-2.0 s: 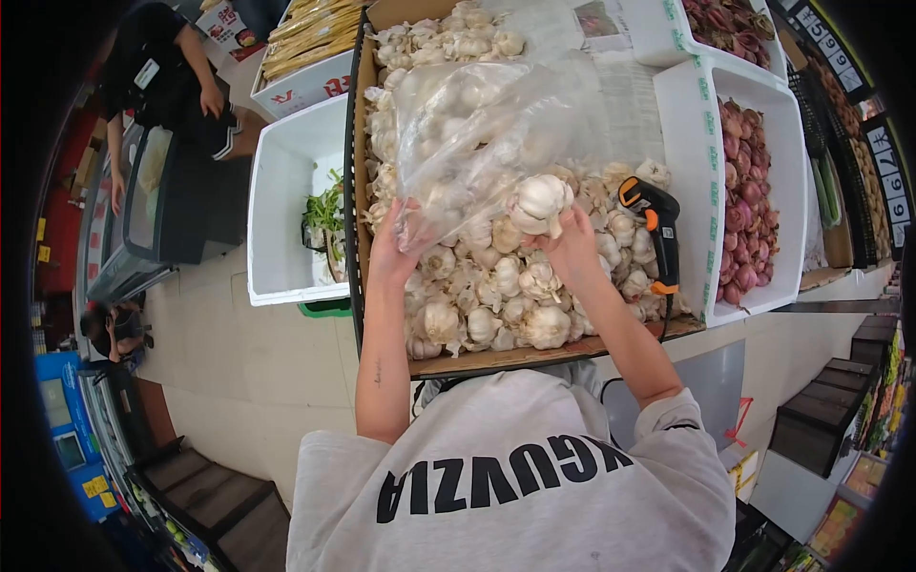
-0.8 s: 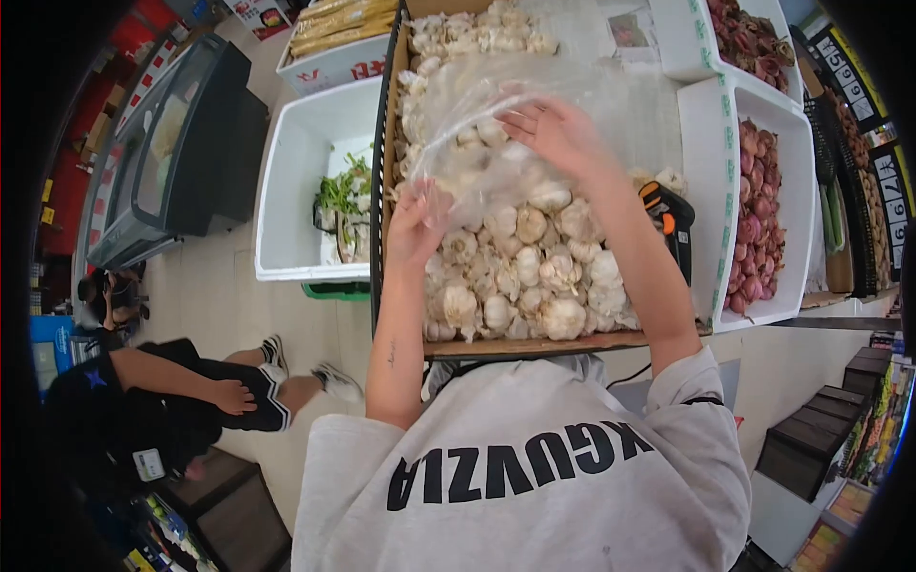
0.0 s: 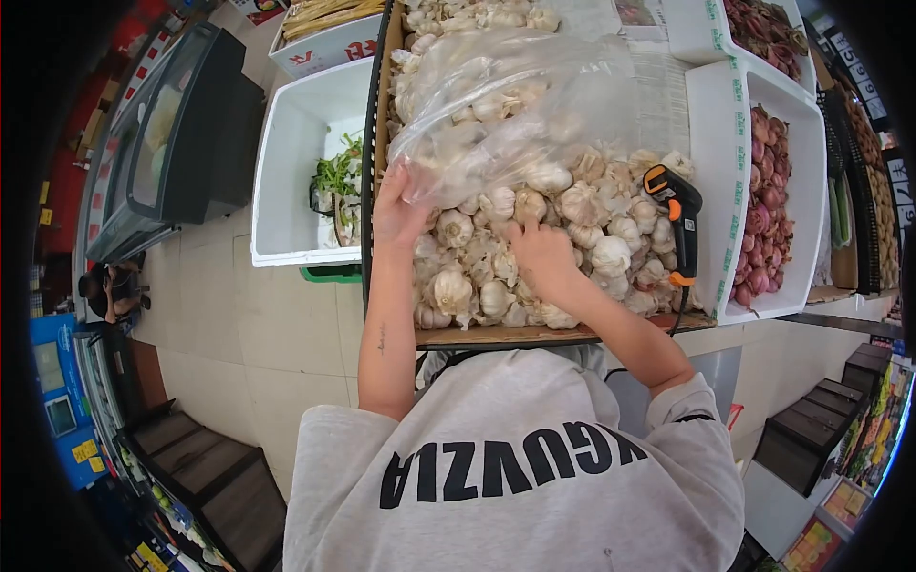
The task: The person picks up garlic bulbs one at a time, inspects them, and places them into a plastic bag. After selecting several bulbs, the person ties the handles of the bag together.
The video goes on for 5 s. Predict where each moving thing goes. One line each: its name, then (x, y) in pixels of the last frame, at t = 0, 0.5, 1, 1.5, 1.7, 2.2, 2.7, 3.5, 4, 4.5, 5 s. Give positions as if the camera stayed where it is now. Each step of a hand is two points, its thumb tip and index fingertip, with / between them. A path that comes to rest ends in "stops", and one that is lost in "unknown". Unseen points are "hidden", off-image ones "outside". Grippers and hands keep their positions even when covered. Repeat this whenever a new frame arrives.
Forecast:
clear plastic bag: (501, 114) (500, 115) (506, 114) (505, 115) (510, 113) (500, 101) (511, 116) (508, 118) (507, 114) (519, 107) (518, 114)
white garlic bulb: (539, 247) (524, 239) (564, 216) (560, 176) (553, 183) hidden hidden hidden hidden hidden hidden
pinkish garlic bulb: hidden hidden (538, 249) (538, 249) (538, 249) (538, 249) (536, 247) (526, 237) (552, 197) (498, 131) hidden
left hand: (399, 170)/(409, 164) (404, 168)/(409, 174) (404, 171)/(412, 160) (404, 170)/(410, 165) (407, 172)/(412, 167) (416, 179)/(420, 176) (422, 184)/(427, 167) (410, 187)/(427, 157) (422, 175)/(427, 160) (439, 197)/(444, 196) (442, 199)/(447, 195)
right hand: (532, 258)/(524, 233) (539, 265)/(534, 216) (582, 255)/(564, 178) (590, 164)/(549, 170) (581, 161)/(540, 177) (527, 68)/(503, 79) (546, 252)/(535, 232) (551, 247)/(540, 220) (570, 208)/(558, 176) (513, 138)/(520, 112) (563, 140)/(553, 120)

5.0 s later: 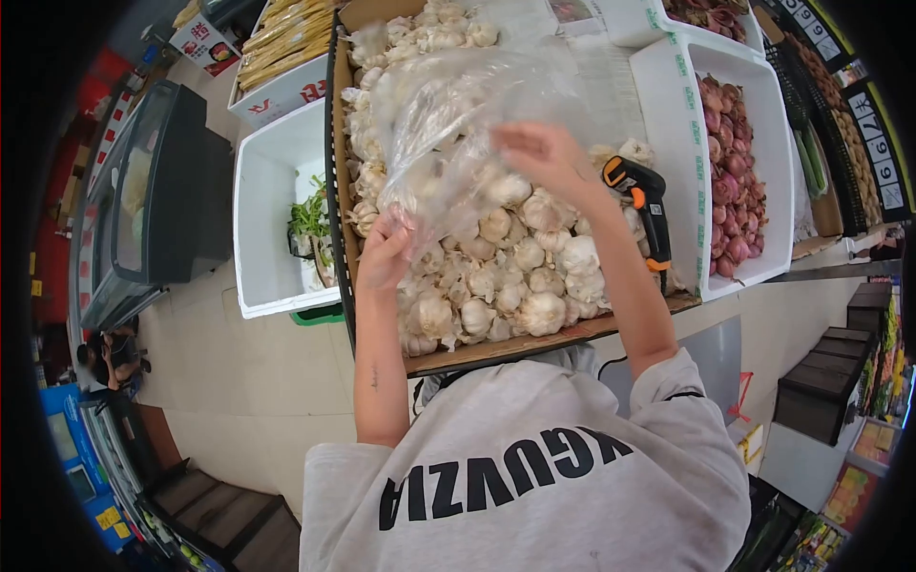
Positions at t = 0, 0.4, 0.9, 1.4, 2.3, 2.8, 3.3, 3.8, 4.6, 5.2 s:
clear plastic bag: (461, 136) (469, 134) (465, 135) (462, 138) (439, 129) (463, 135) (462, 140) (464, 136) (438, 115) (442, 135)
white garlic bulb: (584, 283) (584, 283) (584, 283) (584, 283) (584, 283) (585, 279) (585, 277) (601, 250) (498, 205) (425, 179)
left hand: (402, 231)/(407, 226) (415, 229)/(419, 226) (417, 227)/(422, 227) (412, 226)/(418, 226) (396, 227)/(401, 224) (401, 223)/(407, 222) (408, 218)/(413, 216) (416, 217)/(415, 217) (401, 216)/(401, 216) (414, 219)/(416, 214)
right hand: (507, 153)/(496, 135) (585, 264)/(592, 238) (572, 278)/(588, 235) (627, 282)/(553, 234) (540, 120)/(483, 110) (592, 282)/(596, 264) (592, 295)/(595, 268) (606, 264)/(607, 252) (467, 122)/(435, 127) (644, 167)/(500, 156)

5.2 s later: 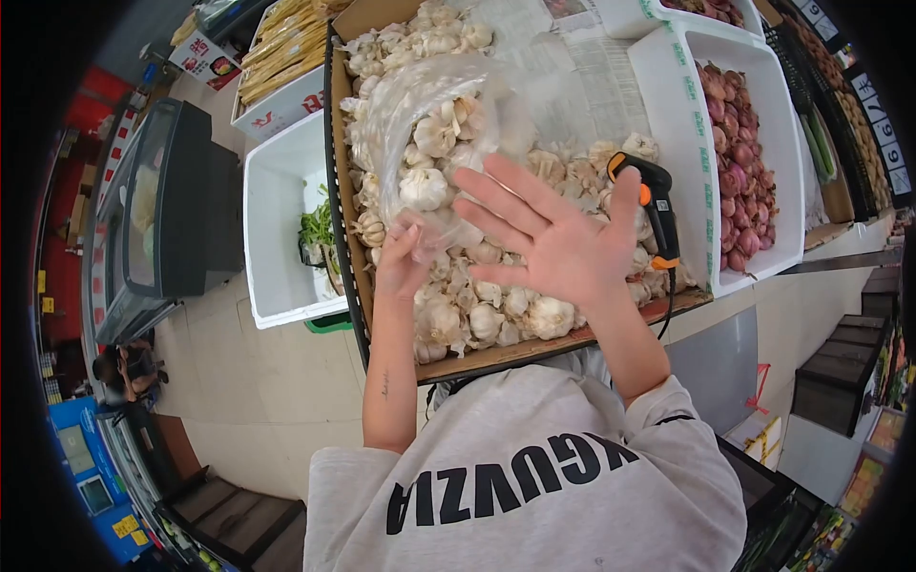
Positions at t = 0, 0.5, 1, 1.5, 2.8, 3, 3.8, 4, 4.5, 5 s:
white garlic bulb: (599, 232) (599, 232) (599, 232) (593, 232) (430, 171) (424, 187) stops
cream garlic bulb: hidden hidden (613, 206) (613, 206) (613, 206) (613, 206) (614, 200) (613, 200) (611, 182) (552, 202)
left hand: (414, 229)/(416, 224) (416, 227)/(418, 220) (422, 224)/(422, 225) (419, 230)/(422, 221) (420, 223)/(421, 222) (411, 228)/(413, 225) (433, 225)/(435, 220) (427, 229)/(430, 220) (419, 226)/(421, 221) (420, 226)/(420, 223)
right hand: (641, 166)/(488, 164) (754, 252)/(660, 150) (590, 196)/(593, 176) (599, 246)/(595, 232) (461, 153)/(453, 158) (442, 137)/(435, 139) (617, 200)/(628, 190) (607, 215)/(621, 190) (612, 195)/(623, 170) (564, 217)/(568, 202)

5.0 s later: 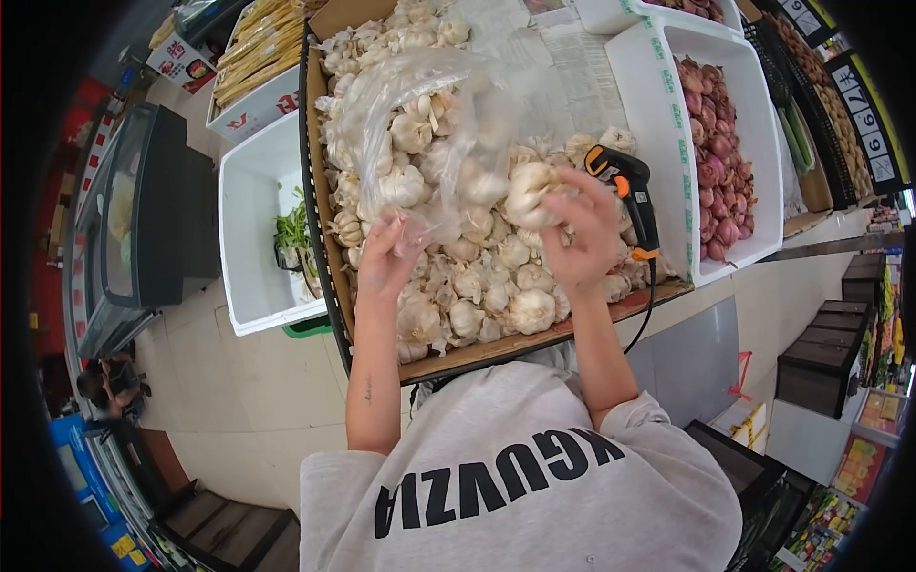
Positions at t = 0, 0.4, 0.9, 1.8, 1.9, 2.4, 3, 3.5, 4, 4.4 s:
cream garlic bulb: (532, 194) (472, 235) (408, 156) (449, 189) stops
white garlic bulb: hidden (617, 211) (617, 211) (617, 211) (617, 211) (612, 222) (554, 241) (541, 212) (411, 156) (425, 161)
right hand: (545, 209)/(550, 193) (487, 250)/(478, 249) (440, 182)/(414, 164) (602, 239)/(621, 220) (606, 231)/(628, 206) (605, 244)/(623, 213) (563, 255)/(576, 228) (524, 241)/(567, 191) (444, 174)/(440, 147) (645, 209)/(642, 196)

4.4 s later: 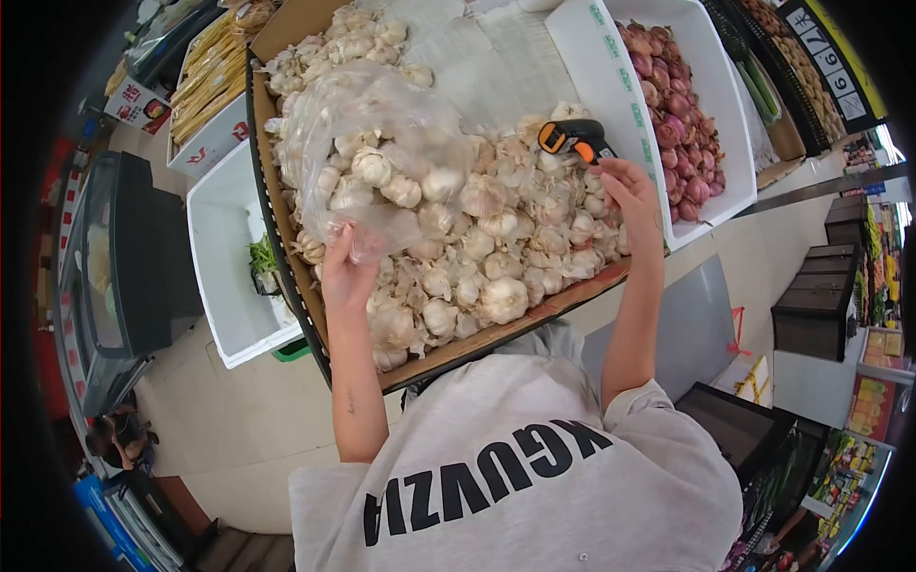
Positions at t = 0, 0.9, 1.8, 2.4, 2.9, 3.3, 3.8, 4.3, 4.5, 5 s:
clear plastic bag: (376, 154) (374, 156) (373, 154) (366, 155) (357, 147) (364, 160) stops
large cream garlic bulb: (502, 299) (503, 299) (531, 258) (432, 227) hidden hidden hidden hidden hidden hidden
white garlic bulb: (439, 316) (439, 316) (439, 316) (439, 316) (439, 316) (439, 316) (439, 316) (436, 317) (430, 314) (431, 271)
right hand: (603, 178)/(598, 166) (542, 287)/(535, 275) (542, 256)/(526, 239) (485, 210)/(472, 213) (349, 146)/(348, 147) (429, 293)/(429, 288) (456, 301)/(453, 300) (453, 303)/(451, 302) (449, 299)/(447, 298) (444, 263)/(442, 266)

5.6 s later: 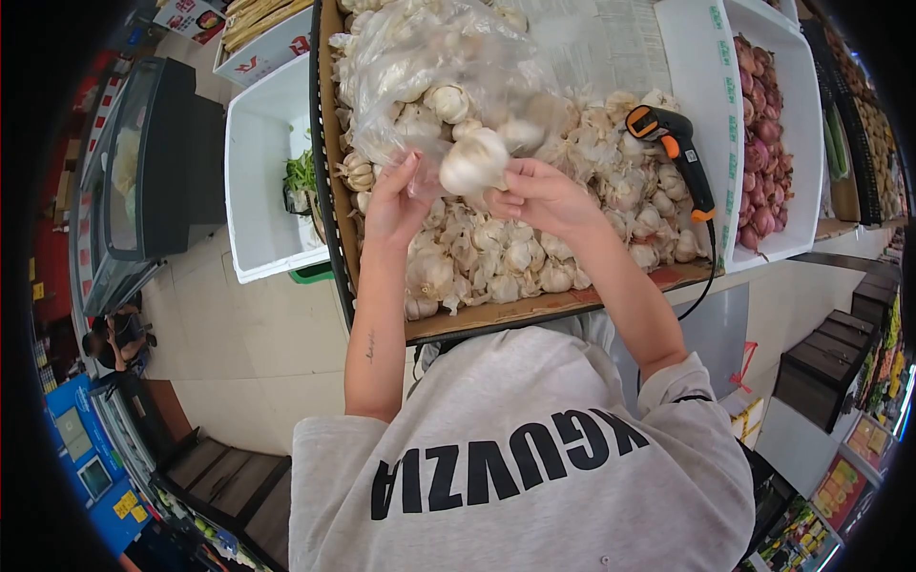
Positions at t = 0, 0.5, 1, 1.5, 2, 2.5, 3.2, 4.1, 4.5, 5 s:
clear plastic bag: (444, 93) (439, 92) (434, 93) (425, 87) (430, 48) (407, 38) (485, 26) (457, 76) (450, 72) (449, 76)
large papery garlic bulb: (429, 275) (429, 275) (429, 275) (429, 275) (429, 275) (429, 275) (429, 275) (423, 277) (421, 278) (425, 224)
left hand: (412, 152)/(417, 148) (405, 158)/(410, 158) (402, 166)/(406, 163) (354, 177)/(368, 178) (296, 49)/(307, 51) (251, 11)/(255, 19) (361, 85)/(354, 83) (347, 163)/(356, 168) (339, 162)/(353, 164) (344, 168)/(361, 155)
right hand: (508, 173)/(496, 186) (502, 173)/(500, 170) (479, 177)/(499, 138) (504, 144)/(502, 93) (526, 123)/(531, 81) (500, 74)/(523, 92) outside (422, 286)/(424, 276) (426, 295)/(442, 287) (437, 206)/(456, 218)

